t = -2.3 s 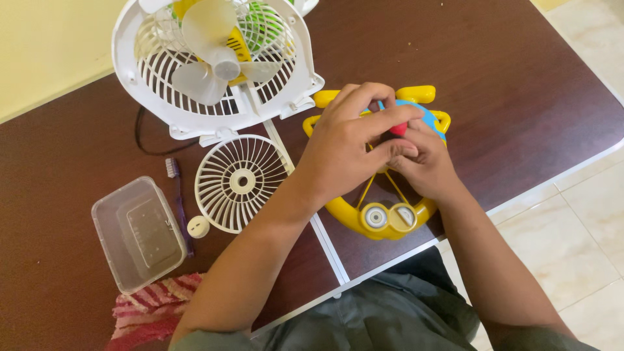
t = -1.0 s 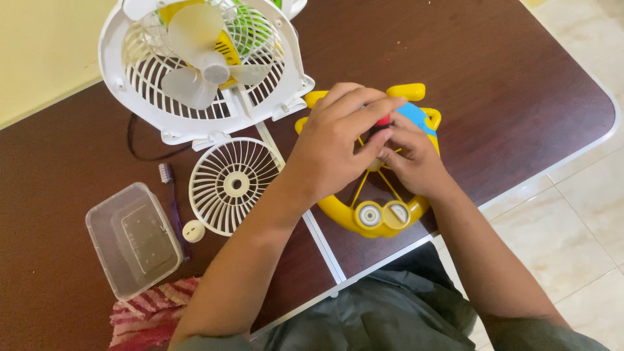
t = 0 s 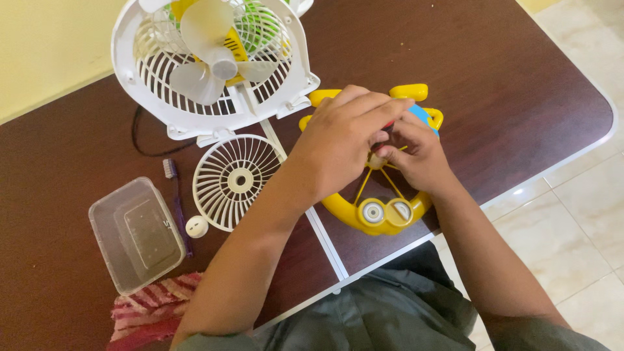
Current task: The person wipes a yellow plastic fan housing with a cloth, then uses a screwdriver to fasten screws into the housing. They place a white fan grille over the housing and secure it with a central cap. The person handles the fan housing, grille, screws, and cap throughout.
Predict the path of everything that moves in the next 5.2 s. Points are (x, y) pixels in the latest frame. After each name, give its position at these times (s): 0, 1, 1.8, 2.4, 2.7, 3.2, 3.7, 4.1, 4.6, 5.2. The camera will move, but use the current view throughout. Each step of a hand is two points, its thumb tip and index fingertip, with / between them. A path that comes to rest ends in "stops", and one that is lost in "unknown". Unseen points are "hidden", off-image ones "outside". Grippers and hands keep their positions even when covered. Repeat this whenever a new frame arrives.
red and black screwdriver: (387, 127) (397, 122) (401, 130) (401, 127) hidden hidden hidden (323, 151) (215, 218) (110, 252)
left hand: (380, 140)/(407, 105) (403, 133)/(419, 88) (406, 137)/(422, 104) (395, 133)/(424, 90) (390, 145)/(422, 95) (400, 135)/(427, 101) (394, 127)/(403, 93) (315, 143)/(304, 128) (195, 199)/(193, 197) (50, 225)/(74, 226)
right hand: (376, 151)/(375, 135) (380, 153)/(380, 126) (384, 152)/(383, 131) (383, 153)/(390, 148) (381, 152)/(383, 145) (381, 151)/(388, 148) (434, 141)/(387, 116) (387, 133)/(374, 137) (316, 186)/(313, 179) (221, 243)/(215, 237)

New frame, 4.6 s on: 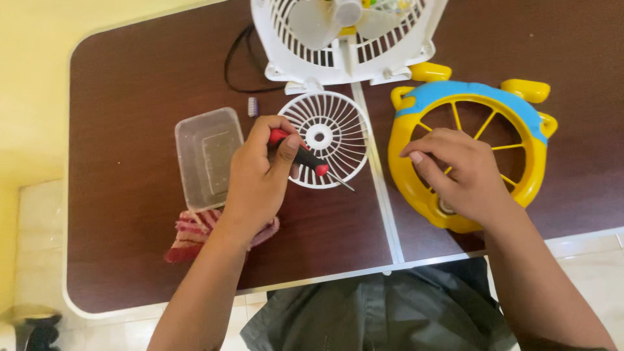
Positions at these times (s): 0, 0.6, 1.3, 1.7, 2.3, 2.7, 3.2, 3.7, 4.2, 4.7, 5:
red and black screwdriver: (309, 160) (205, 163) (175, 147) (176, 148) (176, 148) (174, 148) (173, 148) (171, 147) (164, 142) stops
small metal screw: hidden hidden hidden hidden (222, 173) (225, 173) (228, 168) (231, 166) (229, 152) stops
left hand: (298, 135)/(293, 134) (167, 122)/(182, 131) (129, 116)/(144, 118) (146, 119)/(148, 121) (133, 119)/(143, 119) (128, 120)/(140, 120) (126, 119)/(139, 121) (122, 122)/(136, 121) (110, 123)/(123, 121) (104, 124)/(123, 123) (105, 125)/(124, 124)
right hand: (412, 159)/(410, 152) (305, 186)/(301, 179) (232, 166)/(228, 160) (237, 161)/(234, 155) (239, 173)/(233, 157) (237, 183)/(227, 153) (242, 171)/(234, 157) (242, 170)/(241, 158) (247, 153)/(245, 145) (249, 148)/(246, 139) (248, 149)/(246, 139)

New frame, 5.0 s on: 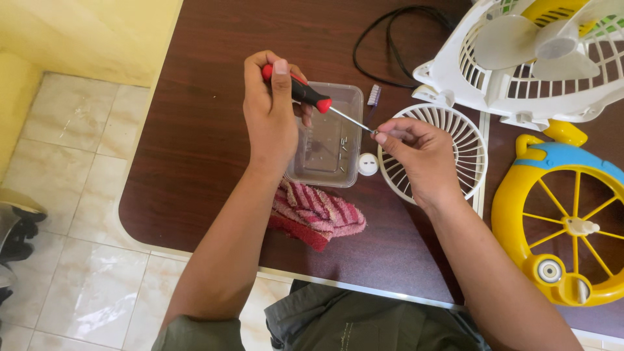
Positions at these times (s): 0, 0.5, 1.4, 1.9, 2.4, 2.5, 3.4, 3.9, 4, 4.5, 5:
red and black screwdriver: (316, 99) (318, 100) (327, 101) (383, 126) (446, 164) (457, 171) (587, 161) outside outside outside outside
small metal screw: (375, 134) (376, 133) (386, 130) (456, 158) (537, 201) (549, 208) outside outside outside hidden hidden
left hand: (278, 60)/(285, 65) (278, 61)/(285, 64) (296, 67)/(293, 66) (365, 113)/(356, 101) (424, 147)/(419, 140) (435, 154)/(431, 149) (594, 137)/(576, 117) outside outside outside outside
right hand: (379, 139)/(381, 128) (382, 139)/(382, 130) (389, 137)/(390, 127) (462, 170)/(470, 160) (535, 203)/(556, 194) (541, 208)/(575, 189) outside outside outside outside outside

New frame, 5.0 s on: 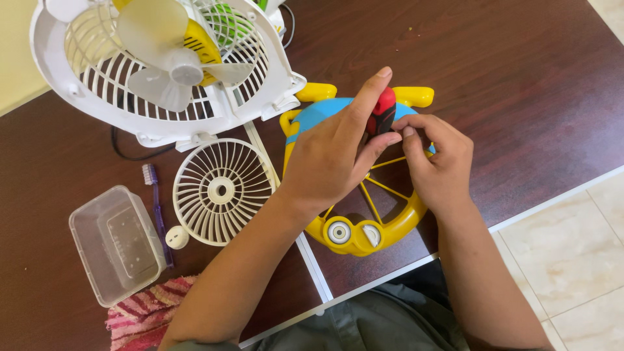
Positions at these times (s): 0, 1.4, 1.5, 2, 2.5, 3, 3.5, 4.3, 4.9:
red and black screwdriver: (383, 115) (379, 137) (380, 139) (375, 153) (367, 157) (361, 154) (366, 158) (377, 163) (370, 176)
left hand: (401, 142)/(377, 79) (384, 159)/(389, 98) (388, 165)/(387, 107) (377, 163)/(387, 132) (372, 172)/(385, 133) (369, 165)/(378, 125) (378, 173)/(381, 122) (379, 168)/(407, 129) (379, 174)/(412, 136)
right hand: (407, 127)/(402, 122) (385, 158)/(386, 129) (383, 157)/(384, 129) (372, 164)/(368, 154) (365, 167)/(369, 160) (369, 165)/(370, 148) (368, 170)/(374, 154) (365, 168)/(373, 156) (370, 166)/(374, 155)

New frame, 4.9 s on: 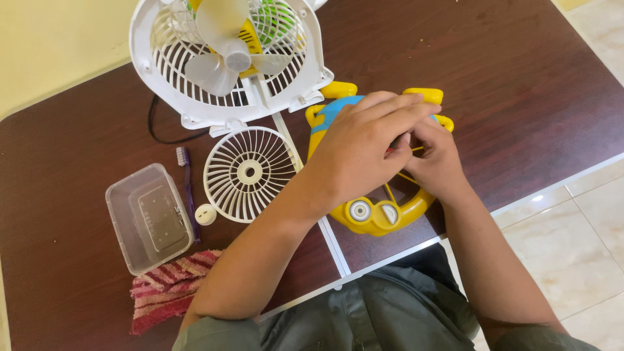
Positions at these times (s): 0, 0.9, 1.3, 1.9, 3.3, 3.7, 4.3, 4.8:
red and black screwdriver: (397, 142) (398, 123) (385, 117) (308, 143) (198, 252) (200, 238) (205, 222) (201, 212)
left hand: (403, 141)/(436, 104) (412, 135)/(397, 111) (408, 125)/(385, 110) (309, 146)/(296, 131) (215, 287)/(204, 268) (233, 276)/(218, 249) (233, 255)/(219, 228) (235, 252)/(222, 224)
right hand: (388, 145)/(392, 136) (386, 149)/(392, 130) (428, 134)/(394, 124) (395, 128)/(391, 130) (242, 245)/(239, 236) (239, 252)/(223, 232) (246, 249)/(237, 222) (245, 249)/(233, 222)

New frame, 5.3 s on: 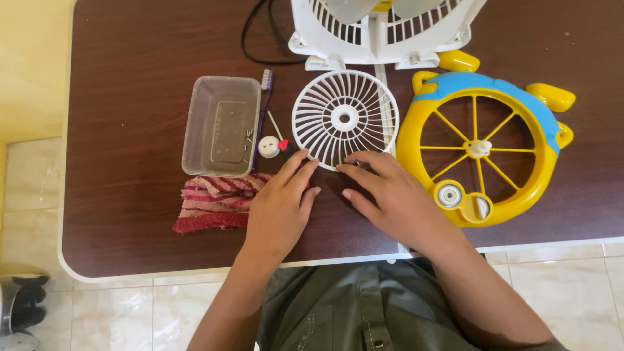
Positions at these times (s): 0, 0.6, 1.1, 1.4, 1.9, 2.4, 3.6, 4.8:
round white fan grille: (344, 118) (345, 117) (346, 120) (348, 120) (348, 121) (368, 124) (498, 121) (485, 142)
left hand: (318, 190)/(313, 161) (348, 173)/(349, 150) (344, 132)/(344, 120) (365, 169)/(350, 122) (363, 178)/(352, 123) (387, 191)/(376, 123) (486, 113)/(488, 57) (469, 133)/(473, 89)
right hand: (347, 196)/(341, 168) (374, 194)/(371, 167) (379, 190)/(376, 163) (380, 189)/(376, 161) (383, 187)/(381, 158) (426, 181)/(425, 153) (570, 146)/(589, 117) (543, 162)/(567, 135)

